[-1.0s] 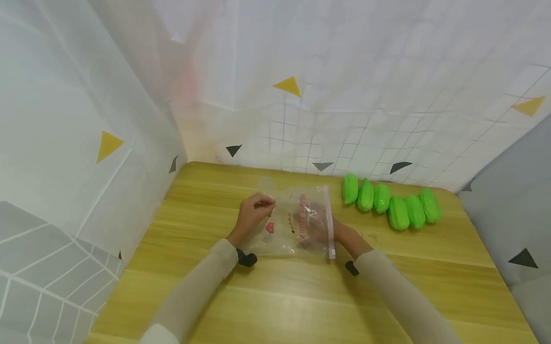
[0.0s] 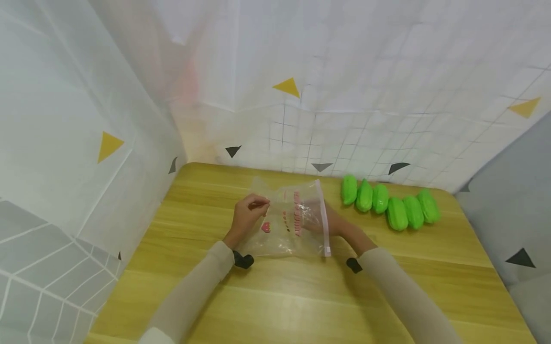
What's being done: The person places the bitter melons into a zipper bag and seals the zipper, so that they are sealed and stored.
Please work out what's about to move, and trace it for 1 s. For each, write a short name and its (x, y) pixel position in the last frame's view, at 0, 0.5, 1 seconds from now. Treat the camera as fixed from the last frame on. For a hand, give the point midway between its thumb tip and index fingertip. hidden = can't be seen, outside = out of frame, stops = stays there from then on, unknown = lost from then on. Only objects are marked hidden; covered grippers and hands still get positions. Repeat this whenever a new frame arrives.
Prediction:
right hand: (313, 215) (336, 189) unknown

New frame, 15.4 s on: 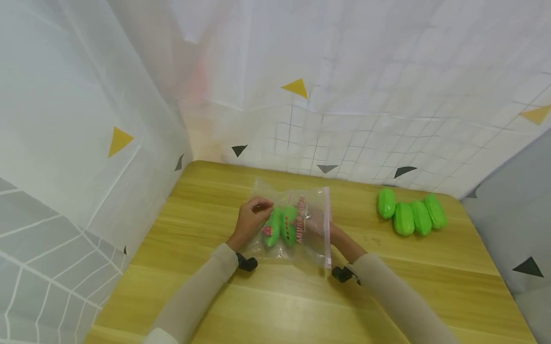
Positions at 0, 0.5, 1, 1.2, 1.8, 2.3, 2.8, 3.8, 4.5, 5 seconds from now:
green bitter melon: (288, 226) (284, 225) (280, 225) (277, 224) hidden hidden (280, 220) stops

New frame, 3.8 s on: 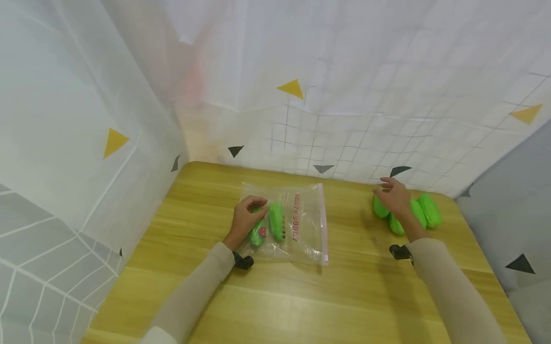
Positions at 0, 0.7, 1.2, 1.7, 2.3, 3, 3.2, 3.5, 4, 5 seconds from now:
green bitter melon: (381, 205) (381, 201) (379, 201) (377, 201) (368, 200) (355, 202) (348, 205) (339, 209) (329, 215) (305, 219)
right hand: (383, 184) (391, 190) (387, 193) (386, 192) (379, 191) (365, 193) (358, 195) (348, 198) (336, 204) (312, 210)

